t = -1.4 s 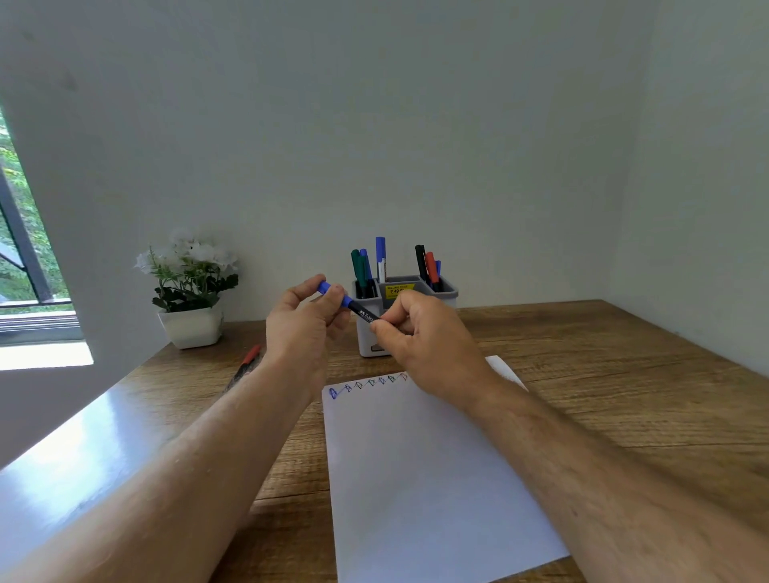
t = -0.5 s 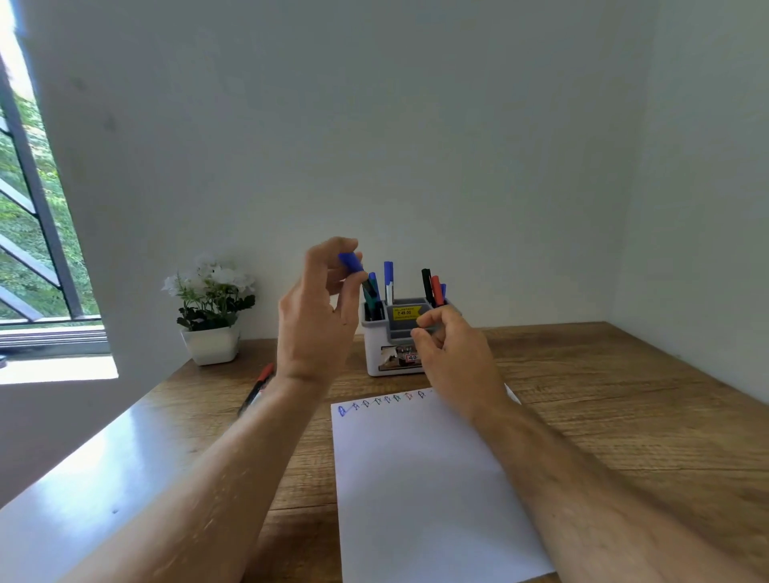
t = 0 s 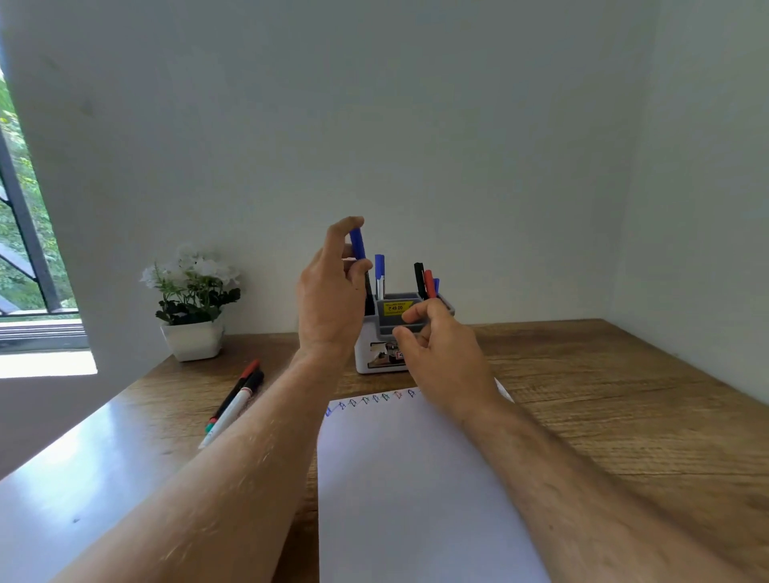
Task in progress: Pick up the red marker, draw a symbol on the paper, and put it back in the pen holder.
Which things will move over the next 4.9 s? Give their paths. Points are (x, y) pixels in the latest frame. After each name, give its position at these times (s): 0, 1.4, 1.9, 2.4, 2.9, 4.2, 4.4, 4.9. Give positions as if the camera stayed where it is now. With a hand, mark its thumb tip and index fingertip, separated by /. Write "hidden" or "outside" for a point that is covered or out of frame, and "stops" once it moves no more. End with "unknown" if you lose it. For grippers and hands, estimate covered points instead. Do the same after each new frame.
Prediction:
blue-capped marker with black barrel: (363, 269) (369, 290) stops
red marker with black barrel: (233, 394) (233, 394) hidden hidden hidden (372, 293) (372, 306) (387, 319)
left hand: (360, 260)/(355, 220) (358, 281)/(355, 277) (250, 354)/(239, 350) (292, 379)/(267, 363) (310, 388)/(278, 375) (400, 284)/(396, 287) (385, 272)/(384, 275) (374, 285)/(385, 275)
right hand: (397, 324)/(405, 314) (392, 335)/(394, 327) (390, 337)/(391, 333) (390, 338)/(391, 333) (390, 341)/(389, 334) (392, 303)/(400, 281) (392, 318)/(394, 297) (395, 305)/(388, 295)

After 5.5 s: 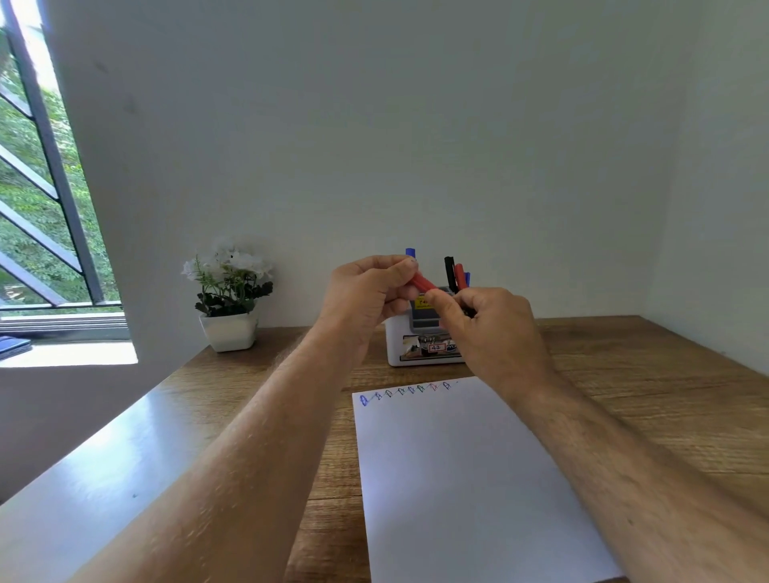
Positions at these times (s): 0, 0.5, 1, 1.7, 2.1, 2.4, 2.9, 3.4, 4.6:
red marker with black barrel: (452, 299) (460, 296) (487, 332) (514, 320) (503, 335) (498, 339) (499, 337) (497, 337) (506, 310)
left hand: (413, 267)/(414, 270) (393, 276)/(400, 266) (383, 293)/(410, 286) (455, 396)/(435, 374) (454, 401)/(436, 380) (452, 400)/(435, 378) (452, 399)/(436, 374) (451, 400)/(434, 375) (418, 319)/(431, 324)
right hand: (431, 289)/(438, 318) (462, 287)/(443, 286) (475, 291)/(460, 273) (458, 343)/(456, 355) (458, 370)/(472, 379) (453, 373)/(467, 382) (455, 370)/(471, 377) (454, 371)/(472, 377) (470, 303)/(455, 305)

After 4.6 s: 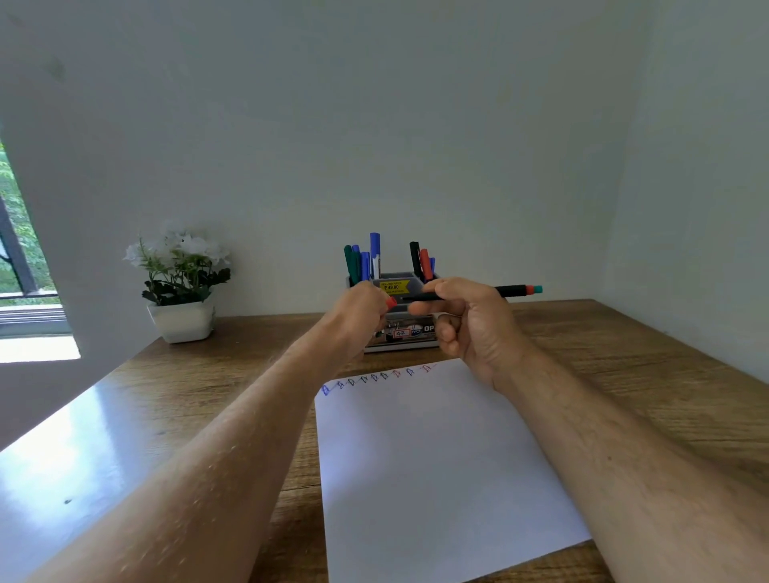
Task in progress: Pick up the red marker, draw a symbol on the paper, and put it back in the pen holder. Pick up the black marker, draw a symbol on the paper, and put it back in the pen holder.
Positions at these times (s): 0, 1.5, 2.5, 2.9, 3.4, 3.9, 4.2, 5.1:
red marker with black barrel: (469, 293) (389, 293) (420, 238) (430, 261) stops
black marker with white barrel: hidden hidden (288, 375) (288, 375) (288, 375) (288, 375) (288, 375) (348, 290)
left hand: (382, 304)/(394, 308) (366, 267)/(354, 260) (422, 222)/(404, 189) (437, 260)/(428, 226) (397, 250)/(392, 238) (319, 310)/(307, 296) (321, 352)/(287, 345) (339, 249)/(319, 222)
right hand: (433, 286)/(419, 289) (398, 299)/(404, 307) (438, 302)/(431, 320) (436, 309)/(432, 328) (427, 309)/(424, 327) (418, 312)/(419, 335) (414, 316)/(414, 338) (387, 281)/(385, 292)

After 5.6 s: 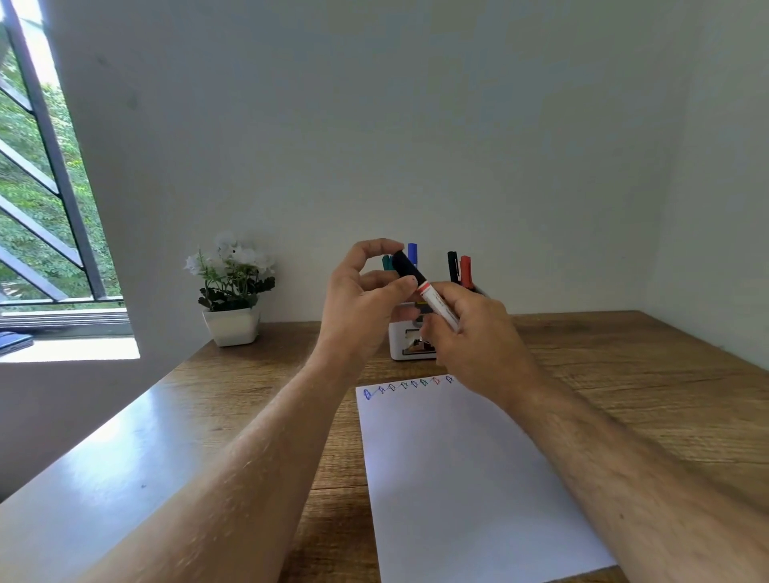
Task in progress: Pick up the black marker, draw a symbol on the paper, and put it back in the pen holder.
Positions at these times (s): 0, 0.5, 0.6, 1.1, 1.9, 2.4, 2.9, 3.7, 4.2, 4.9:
black marker with white barrel: (435, 299) (431, 311) (431, 310) (436, 307) (473, 262) (517, 267) (525, 331) (515, 333) (511, 332) (497, 305)
left hand: (410, 279)/(401, 249) (417, 282)/(410, 277) (418, 285)/(413, 277) (395, 273)/(400, 275) (383, 263)/(404, 248) (472, 365)/(446, 376) (479, 397)/(469, 387) (478, 397)/(467, 385) (479, 394)/(467, 383) (400, 319)/(419, 313)
right hand: (422, 311)/(416, 291) (423, 303)/(421, 326) (423, 305)/(421, 327) (409, 295)/(423, 328) (474, 256)/(470, 236) (502, 285)/(488, 274) (481, 352)/(496, 356) (473, 351)/(494, 353) (474, 353)/(498, 355) (477, 297)/(463, 303)

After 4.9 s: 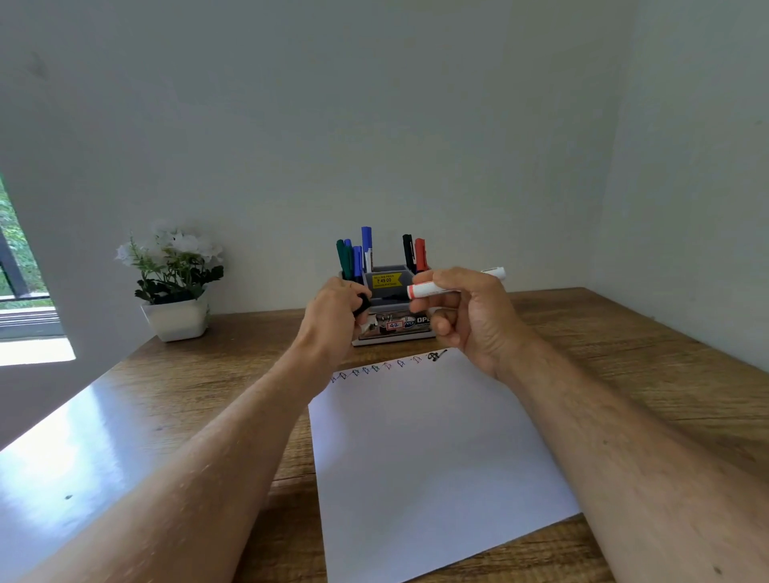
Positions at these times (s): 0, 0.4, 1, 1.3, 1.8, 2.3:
black marker with white barrel: (447, 285) (427, 294) (396, 288) (393, 290) (376, 273) (384, 229)
left hand: (352, 303)/(371, 296) (367, 308)/(384, 301) (345, 276)/(339, 270) (344, 276)/(337, 270) (357, 245)/(333, 224) (385, 204)/(376, 185)
right hand: (427, 278)/(414, 285) (417, 282)/(408, 291) (402, 284)/(406, 295) (401, 276)/(398, 293) (410, 269)/(398, 289) (432, 263)/(423, 284)

